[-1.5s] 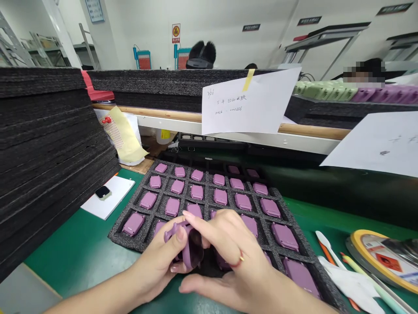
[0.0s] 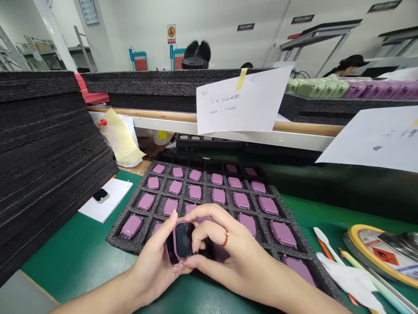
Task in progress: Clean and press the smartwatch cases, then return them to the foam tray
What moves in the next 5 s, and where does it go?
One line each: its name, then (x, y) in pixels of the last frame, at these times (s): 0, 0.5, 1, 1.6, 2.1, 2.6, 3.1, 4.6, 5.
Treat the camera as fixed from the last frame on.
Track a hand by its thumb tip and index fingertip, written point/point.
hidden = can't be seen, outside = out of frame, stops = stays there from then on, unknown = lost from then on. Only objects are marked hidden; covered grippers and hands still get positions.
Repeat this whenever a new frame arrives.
purple smartwatch case: (184, 240) (187, 248) (187, 243) (185, 247) (185, 248) (184, 246) (194, 248) hidden hidden
purple smartwatch case: (171, 249) (172, 254) (170, 252) (169, 254) (169, 254) (169, 254) (178, 252) (186, 235) (188, 237)
clear protective film: hidden (206, 224) (189, 211) (180, 214) (201, 231) (187, 243) hidden hidden hidden
left hand: (181, 209)/(196, 238) (184, 212)/(204, 235) (179, 209)/(204, 238) (178, 210)/(202, 236) (177, 211)/(199, 238) (178, 210)/(197, 236) (182, 216)/(195, 243) (183, 211)/(194, 236) (185, 209)/(204, 230)
right hand: (189, 255)/(197, 253) (214, 211)/(217, 222) (189, 261)/(192, 211) (185, 272)/(182, 217) (216, 246)/(207, 245) (209, 277)/(182, 276) (182, 272)/(184, 226) (190, 249)/(194, 251) (215, 212)/(218, 222)

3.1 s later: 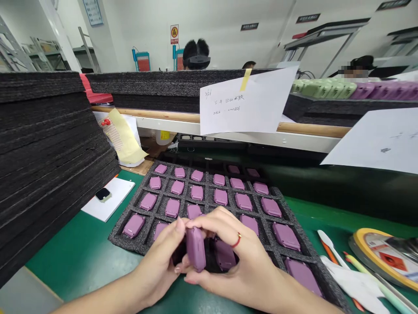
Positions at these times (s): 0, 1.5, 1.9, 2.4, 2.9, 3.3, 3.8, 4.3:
purple smartwatch case: (196, 249) hidden hidden (204, 218) (204, 218) (204, 218) hidden hidden
purple smartwatch case: (179, 252) (188, 235) (190, 237) (188, 240) (187, 239) (187, 243) (189, 245) (205, 218)
clear protective film: hidden hidden (207, 220) (212, 194) (190, 237) hidden hidden hidden
left hand: (184, 216)/(197, 243) (184, 211)/(195, 236) (187, 209)/(205, 231) (182, 211)/(207, 229) (185, 211)/(204, 230) (186, 216)/(198, 235) (184, 209)/(204, 248) (175, 203)/(180, 219)
right hand: (184, 272)/(186, 226) (191, 249)/(195, 252) (217, 213)/(220, 222) (224, 208)/(227, 198) (228, 272)/(187, 262) (185, 275)/(184, 221) (190, 260)/(184, 226) (207, 225)/(205, 207)

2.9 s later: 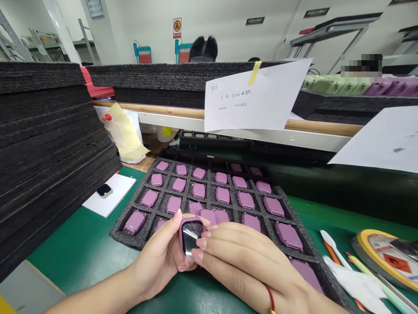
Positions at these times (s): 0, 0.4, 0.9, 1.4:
purple smartwatch case: (191, 237) (191, 241) (193, 243) (208, 216)
left hand: (189, 208)/(209, 228) (190, 213)/(201, 233) (188, 207)/(208, 247) (178, 200)/(183, 217)
right hand: (234, 272)/(191, 260) (188, 273)/(189, 219) (194, 258)/(189, 224) (210, 223)/(207, 205)

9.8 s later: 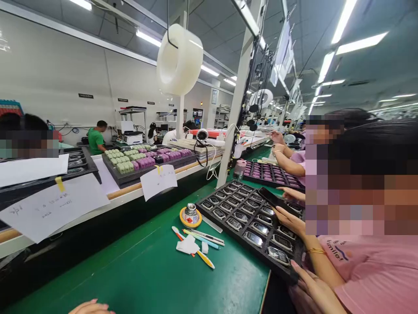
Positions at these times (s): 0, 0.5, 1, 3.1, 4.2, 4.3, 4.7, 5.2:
black foam tray of silver smartwatches: (253, 222) (248, 210) (262, 202) outside outside outside stops
right hand: (285, 259)/(290, 256) (278, 223)/(279, 224) (256, 206)/(258, 199) (187, 284)/(197, 281) outside/(38, 309) outside/(43, 303) outside/(41, 308) outside/(47, 300)

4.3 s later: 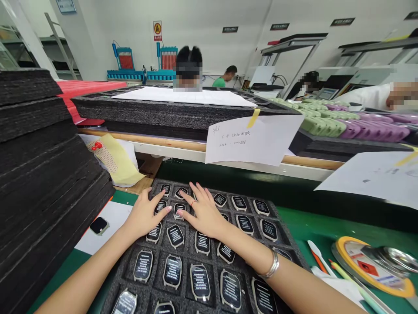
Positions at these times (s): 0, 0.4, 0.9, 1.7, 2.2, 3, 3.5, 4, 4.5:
left hand: (168, 206)/(165, 190) (165, 203)/(162, 188) (162, 199)/(159, 184) (155, 205)/(154, 187) (156, 202)/(153, 186) (156, 202)/(152, 186) (154, 221)/(157, 192) (153, 229)/(154, 197) (151, 228)/(153, 197)
right hand: (178, 211)/(181, 191) (179, 212)/(180, 193) (182, 213)/(183, 191) (183, 228)/(177, 207) (187, 234)/(185, 207) (182, 232)/(181, 207) (189, 249)/(184, 218) (185, 269)/(177, 231) (184, 309)/(174, 256)

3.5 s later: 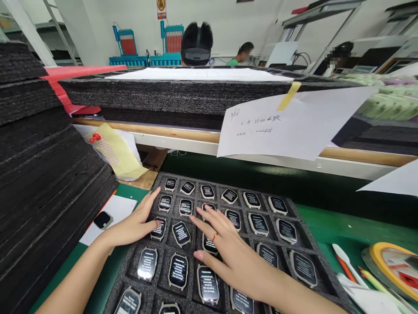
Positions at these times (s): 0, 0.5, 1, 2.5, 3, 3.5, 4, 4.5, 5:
left hand: (158, 218)/(160, 187) (156, 226)/(158, 193) (154, 225)/(157, 192) (140, 265)/(132, 223) (132, 306)/(127, 256) (130, 304)/(128, 263) (124, 312)/(125, 267) (121, 310)/(125, 267) outside
right hand: (195, 251)/(190, 216) (191, 272)/(182, 230) outside/(179, 257) outside outside outside outside outside outside

